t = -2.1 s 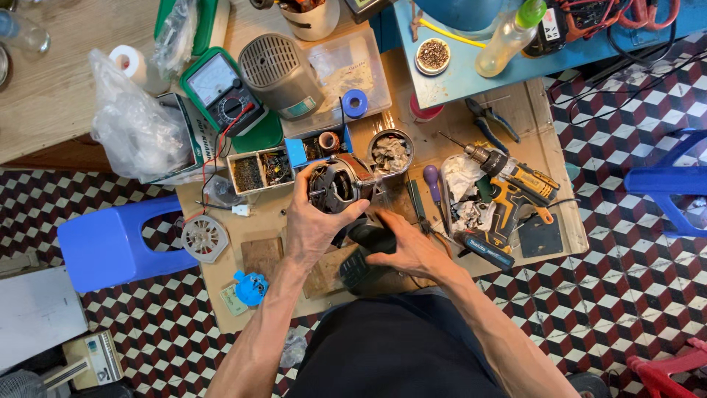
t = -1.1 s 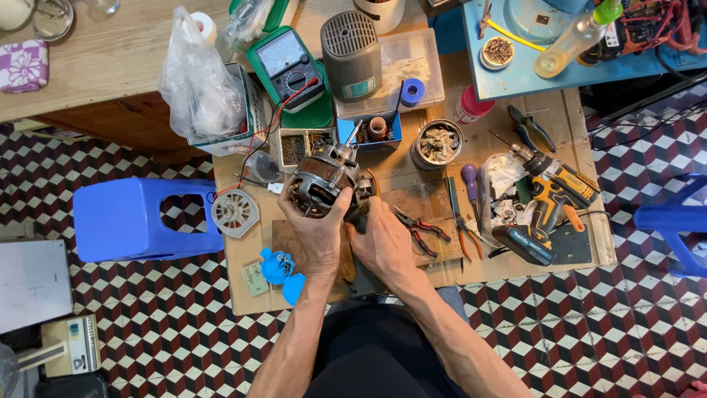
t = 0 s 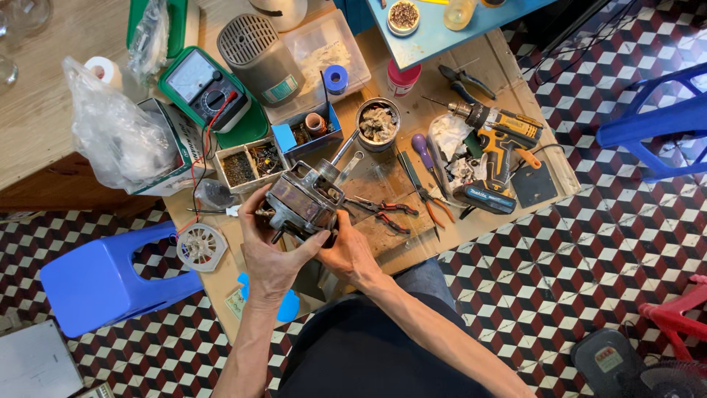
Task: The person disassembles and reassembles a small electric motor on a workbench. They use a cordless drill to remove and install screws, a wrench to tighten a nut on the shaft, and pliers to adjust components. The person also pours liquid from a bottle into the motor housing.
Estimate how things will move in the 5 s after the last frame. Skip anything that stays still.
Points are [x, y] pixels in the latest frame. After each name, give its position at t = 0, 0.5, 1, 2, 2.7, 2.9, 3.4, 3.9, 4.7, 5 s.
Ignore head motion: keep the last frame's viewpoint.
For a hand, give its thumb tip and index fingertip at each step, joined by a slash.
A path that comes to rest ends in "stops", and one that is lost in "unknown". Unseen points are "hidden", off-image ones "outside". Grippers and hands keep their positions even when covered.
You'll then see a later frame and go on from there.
small metal electric motor with shaft: [304, 202] [304, 214] [277, 215] [309, 220] [313, 227] [302, 223] [282, 232] [316, 218] [328, 196] [328, 195]
red and black handled pliers: [387, 212] [387, 212] [360, 202] [402, 164] [420, 186] [408, 183] [388, 200] [422, 185] [405, 152] [414, 157]
left hand: [327, 235]/[273, 186] [337, 244]/[272, 191] [303, 238]/[251, 193] [326, 255]/[290, 187] [330, 258]/[297, 192] [318, 259]/[288, 186] [291, 271]/[274, 194] [344, 249]/[292, 186] [365, 227]/[309, 178] [362, 223]/[307, 177]
right hand: [312, 241]/[330, 213] [333, 239]/[319, 213] [373, 217]/[368, 197] [383, 169]/[390, 179] [391, 171]/[406, 193] [385, 193]/[390, 189] [360, 205]/[369, 200] [398, 139]/[393, 167] [405, 168]/[408, 124] [406, 163]/[414, 117]

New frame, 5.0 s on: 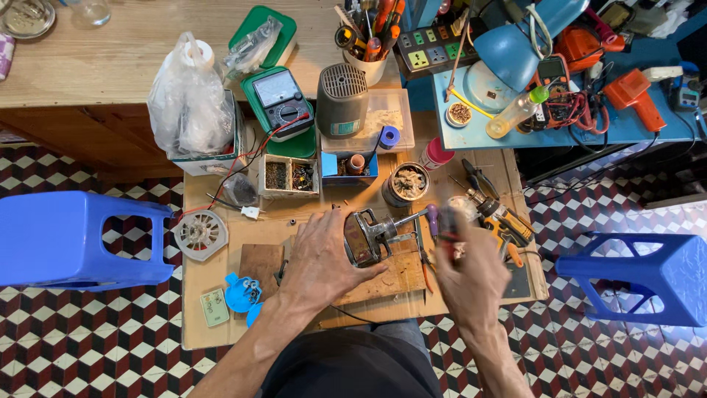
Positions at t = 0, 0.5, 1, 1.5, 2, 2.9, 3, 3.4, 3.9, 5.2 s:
small metal electric motor with shaft: [365, 238] [356, 241] [358, 246] [350, 247] [346, 245] [347, 248] [347, 248] [348, 248] [343, 240] [346, 234]
red and black handled pliers: [450, 232] [415, 253] [400, 264] [400, 264] [400, 264] [400, 264] [400, 264] [400, 264] [400, 264] [408, 256]
left hand: [386, 271]/[352, 217] [376, 274]/[344, 214] [378, 282]/[355, 214] [370, 288]/[347, 216] [363, 289]/[347, 217] [363, 291]/[346, 217] [364, 291]/[345, 217] [365, 290]/[348, 216] [363, 277]/[337, 210] [364, 270]/[339, 206]
right hand: [439, 235]/[458, 203] [411, 258]/[416, 250] [419, 223]/[416, 238] [414, 216]/[428, 253] [414, 221]/[425, 257] [415, 219]/[432, 262] [419, 222]/[421, 256] [424, 224]/[414, 250] [370, 310]/[357, 300] [405, 257]/[395, 252]

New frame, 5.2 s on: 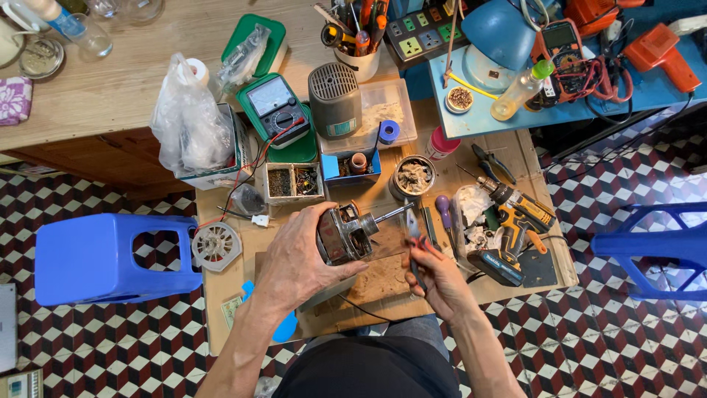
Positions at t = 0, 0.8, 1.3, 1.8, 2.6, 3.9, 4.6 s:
small metal electric motor with shaft: [344, 233] [356, 237] [360, 242] [357, 240] [359, 239] [362, 234] [358, 238]
red and black handled pliers: [416, 249] [403, 255] stops
left hand: [365, 269]/[334, 205] [373, 273]/[344, 206] [373, 287]/[355, 212] [368, 284]/[351, 209] [370, 285]/[357, 211] [379, 275]/[359, 200] [375, 281]/[356, 205]
right hand: [414, 250]/[404, 244] [412, 245]/[413, 239] [425, 240]/[420, 230] [427, 225]/[429, 247] [427, 228]/[433, 242] [429, 222]/[428, 239] [432, 213]/[440, 248]

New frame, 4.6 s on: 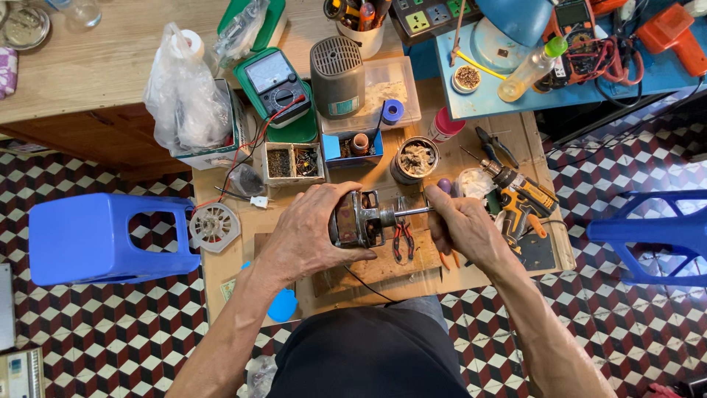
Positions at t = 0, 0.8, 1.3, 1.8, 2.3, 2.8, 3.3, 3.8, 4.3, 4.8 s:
small metal electric motor with shaft: [358, 219] [375, 205] [369, 211] [364, 209] stops
left hand: [375, 262]/[357, 185] [395, 250]/[377, 172] [388, 255]/[370, 175] [384, 252]/[363, 175] [378, 253]/[361, 175] stops
right hand: [433, 195]/[440, 231] [443, 192]/[436, 202] [444, 197]/[430, 216] [440, 195]/[430, 215] [435, 198]/[435, 223] [430, 196]/[433, 223] [434, 190]/[441, 224] [431, 188]/[450, 226] [428, 207]/[427, 210] [428, 194]/[439, 222]

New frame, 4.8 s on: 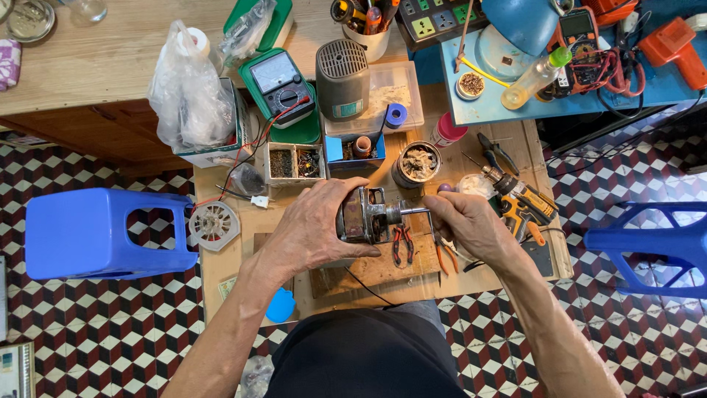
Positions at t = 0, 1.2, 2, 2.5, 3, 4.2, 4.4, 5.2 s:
small metal electric motor with shaft: [363, 216] [365, 215] [358, 216] [335, 209] [327, 207] [353, 178] [358, 179] [351, 179]
clear oil bottle with green cap: [534, 81] [534, 81] [534, 81] [534, 81] [534, 81] [492, 145] [481, 162] [455, 164]
left hand: [377, 259]/[362, 180] [378, 259]/[364, 180] [374, 210]/[349, 170] [344, 211]/[314, 170] [351, 229]/[301, 183] [373, 206]/[337, 149] [376, 209]/[343, 150] [375, 210]/[336, 150]
right hand: [429, 199]/[439, 228] [433, 201]/[444, 231] [424, 206]/[429, 238] [386, 210]/[385, 196] [490, 155]/[488, 152] [488, 156]/[504, 134] [461, 181]/[499, 143] [429, 184]/[470, 142]

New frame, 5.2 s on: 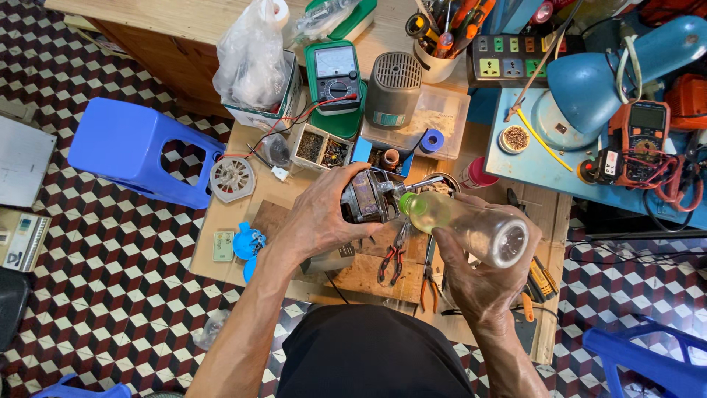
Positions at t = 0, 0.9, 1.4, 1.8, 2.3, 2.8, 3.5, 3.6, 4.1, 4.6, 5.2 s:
small metal electric motor with shaft: [369, 196] [372, 194] [369, 194] [369, 194] [369, 193] [369, 194] [361, 197] [357, 196] [325, 197] [321, 201] [317, 205]
clear oil bottle with green cap: [467, 223] [474, 206] [473, 206] [473, 205] [473, 200] [472, 201] [460, 194] [455, 191] [408, 164] [395, 158] [397, 162]
left hand: [380, 233]/[366, 164] [381, 229]/[367, 162] [378, 229]/[363, 163] [379, 230]/[364, 163] [377, 229]/[363, 163] [378, 229]/[365, 163] [375, 230]/[354, 164] [373, 228]/[348, 164] [353, 219]/[309, 170] [353, 221]/[297, 178] [350, 226]/[290, 183]
right hand: [438, 230]/[491, 207] [447, 215]/[499, 196] [445, 212]/[495, 194] [446, 208]/[495, 191] [448, 203]/[497, 187] [444, 204]/[494, 184] [436, 198]/[485, 176] [430, 196]/[476, 170] [384, 177]/[427, 143] [371, 173]/[411, 137] [375, 175]/[416, 141]

